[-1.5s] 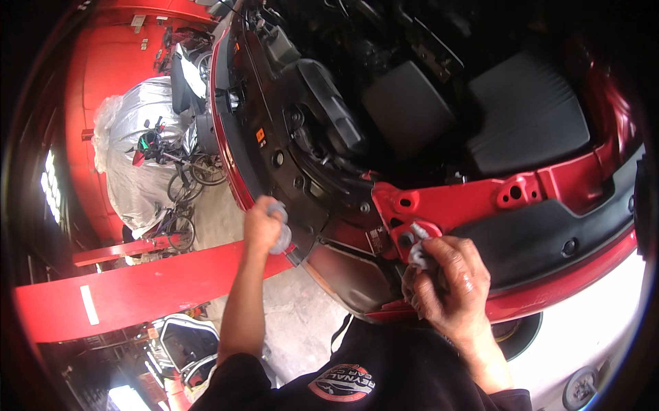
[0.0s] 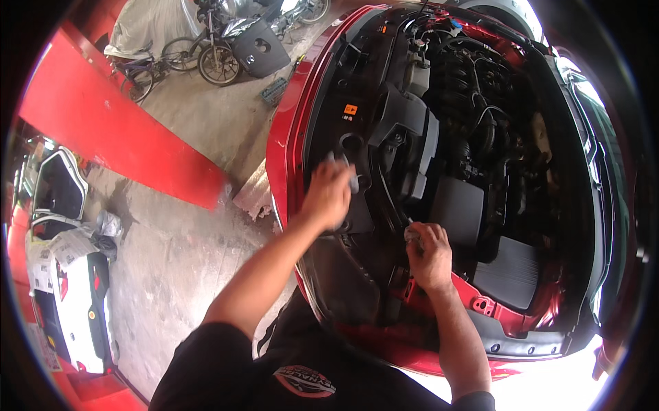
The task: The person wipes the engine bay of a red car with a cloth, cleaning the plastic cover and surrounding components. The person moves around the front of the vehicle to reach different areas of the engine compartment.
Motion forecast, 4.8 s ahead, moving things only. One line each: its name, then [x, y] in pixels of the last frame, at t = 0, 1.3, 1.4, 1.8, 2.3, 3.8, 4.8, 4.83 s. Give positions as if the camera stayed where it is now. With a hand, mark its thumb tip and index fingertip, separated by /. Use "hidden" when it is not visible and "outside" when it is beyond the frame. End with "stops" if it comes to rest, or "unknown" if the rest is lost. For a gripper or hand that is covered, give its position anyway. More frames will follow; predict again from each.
light grey wiping cloth: [348, 175] [356, 158] [374, 192] [360, 162] [362, 171] [355, 83] [372, 97] [368, 98]
crumpled dirty rag with a thin tool: [412, 235] [408, 233] [414, 236] [411, 234] [411, 233] [428, 236] stops
left hand: [342, 185]/[350, 165] [361, 169]/[357, 149] [367, 197]/[371, 174] [354, 172]/[355, 155] [357, 177]/[364, 161] [378, 98]/[374, 85] [373, 94]/[369, 86] [373, 94]/[370, 86]
right hand: [416, 242]/[418, 225] [409, 242]/[417, 223] [410, 244]/[417, 224] [407, 241]/[414, 224] [411, 237]/[414, 227] [427, 241]/[435, 232] stops

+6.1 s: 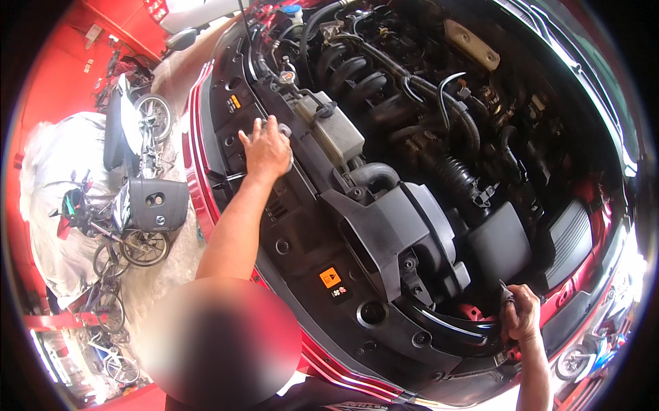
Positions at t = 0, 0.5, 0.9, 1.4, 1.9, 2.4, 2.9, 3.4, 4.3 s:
light grey wiping cloth: [284, 136] [236, 118] [228, 119] [235, 130] [242, 163] [230, 196] [212, 139] [198, 91] [258, 181]
crumpled dirty rag with a thin tool: [509, 304] [510, 298] [512, 299] [512, 299] [511, 298] [509, 296] [512, 299] [523, 306] [513, 297]
left hand: [281, 135]/[270, 117] [233, 108]/[220, 108] [230, 114]/[224, 117] [236, 116]/[222, 121] [247, 151]/[242, 134] [242, 212]/[235, 188] [217, 145]/[213, 135] [206, 100]/[211, 87] [247, 164]/[262, 131]
right hand: [510, 303]/[511, 291] [512, 304]/[513, 289] [516, 302]/[516, 291] [517, 303]/[516, 289] [516, 302]/[515, 289] [514, 299]/[513, 287] [516, 305]/[517, 289] [524, 311]/[527, 300] [517, 294]/[517, 284]

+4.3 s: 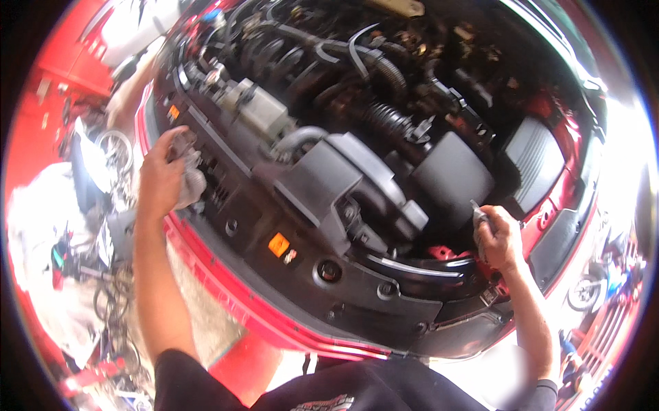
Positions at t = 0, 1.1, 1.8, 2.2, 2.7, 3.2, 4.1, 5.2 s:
light grey wiping cloth: [188, 175] [357, 297] [392, 305] [387, 321] [314, 272] [348, 280] [301, 163] [405, 242]
crumpled dirty rag with a thin tool: [481, 226] [515, 277] [515, 265] [512, 263] [516, 256] [518, 259] [519, 254] [452, 304]
left hand: [176, 162]/[182, 130] [365, 309]/[365, 286] [414, 305]/[413, 290] [413, 318]/[400, 307] [335, 270]/[316, 259] [372, 293]/[374, 274] [304, 165]/[302, 151] [396, 249]/[398, 236]
right hand: [484, 222]/[483, 212] [519, 267]/[516, 255] [521, 253]/[517, 240] [518, 250]/[513, 238] [524, 248]/[519, 234] [527, 249]/[523, 234] [527, 253]/[524, 238] [462, 312]/[453, 293]

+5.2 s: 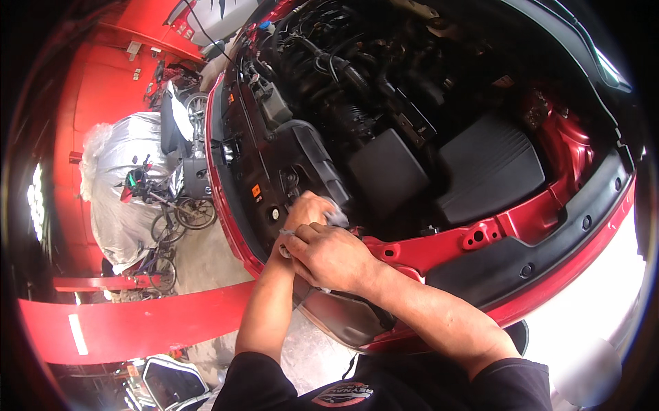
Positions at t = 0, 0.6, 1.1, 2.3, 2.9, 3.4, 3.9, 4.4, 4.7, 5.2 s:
light grey wiping cloth: [334, 215] [300, 129] [315, 138] [307, 131] [305, 167] [310, 156] [315, 152] [347, 202] [340, 204] [321, 189]
crumpled dirty rag with a thin tool: [285, 245] [300, 208] [305, 195] [312, 179] hidden hidden hidden hidden hidden hidden
left hand: [320, 215]/[330, 208] [307, 134]/[292, 124] [315, 134]/[304, 137] [309, 134]/[307, 127] [330, 189]/[337, 183] [344, 189]/[336, 184] [340, 187]/[330, 181] [337, 214]/[350, 200] [337, 204]/[347, 194] [312, 181]/[323, 178]
right hand: [297, 260]/[291, 239] [305, 233]/[305, 212] [309, 227]/[307, 210] [309, 216]/[309, 196] [294, 214]/[293, 193] [300, 216]/[302, 201] [285, 215]/[289, 207] [269, 271]/[271, 257] [275, 264]/[276, 252] [283, 252]/[284, 239]

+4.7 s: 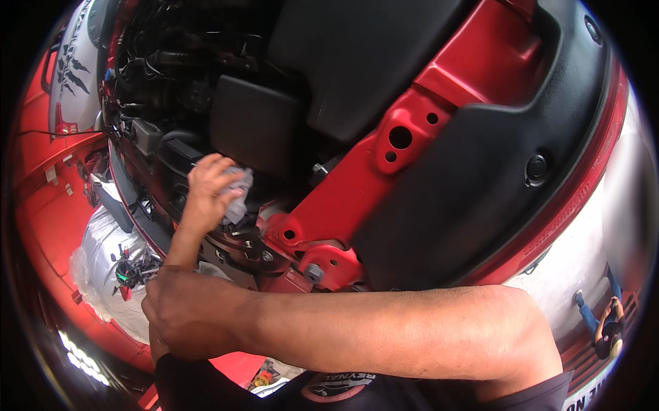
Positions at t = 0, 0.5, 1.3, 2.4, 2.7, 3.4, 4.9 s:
light grey wiping cloth: [238, 193] [206, 194] [199, 188] [172, 172] [185, 177] [188, 190] [210, 191]
left hand: [237, 194]/[237, 177] [192, 195]/[199, 183] [193, 190]/[193, 178] [165, 141]/[166, 140] [166, 137]/[163, 141] [231, 171]/[229, 171] [248, 203]/[251, 197]
right hand: [179, 328]/[177, 312] [176, 312]/[175, 295] [177, 319]/[176, 305] [172, 297]/[174, 285] [175, 309]/[174, 297] [136, 316]/[132, 297] [123, 306]/[122, 287]

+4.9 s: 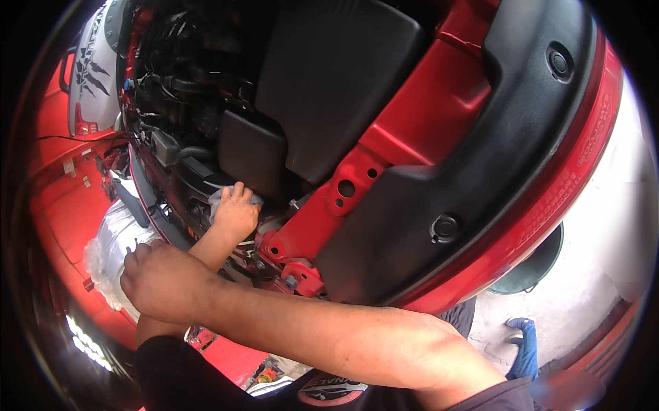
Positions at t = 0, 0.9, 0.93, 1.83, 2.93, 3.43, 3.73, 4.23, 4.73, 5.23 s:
light grey wiping cloth: [221, 201] [188, 312] [192, 317] [256, 184] [215, 187] [234, 194] [197, 172] [174, 160] [174, 163] [177, 172]
left hand: [253, 213]/[257, 208] [160, 329]/[144, 315] [164, 330]/[146, 318] [224, 241]/[210, 242] [224, 242]/[216, 242] [228, 245]/[218, 244] [229, 241]/[220, 241] stops
right hand: [145, 294]/[145, 280] [265, 324]/[255, 308] [262, 324]/[245, 305] [240, 180]/[245, 175] [242, 186]/[230, 194] [260, 197]/[252, 201] [225, 177]/[204, 172] [182, 173]/[183, 159] [185, 181]/[185, 170] [185, 184]/[183, 170]

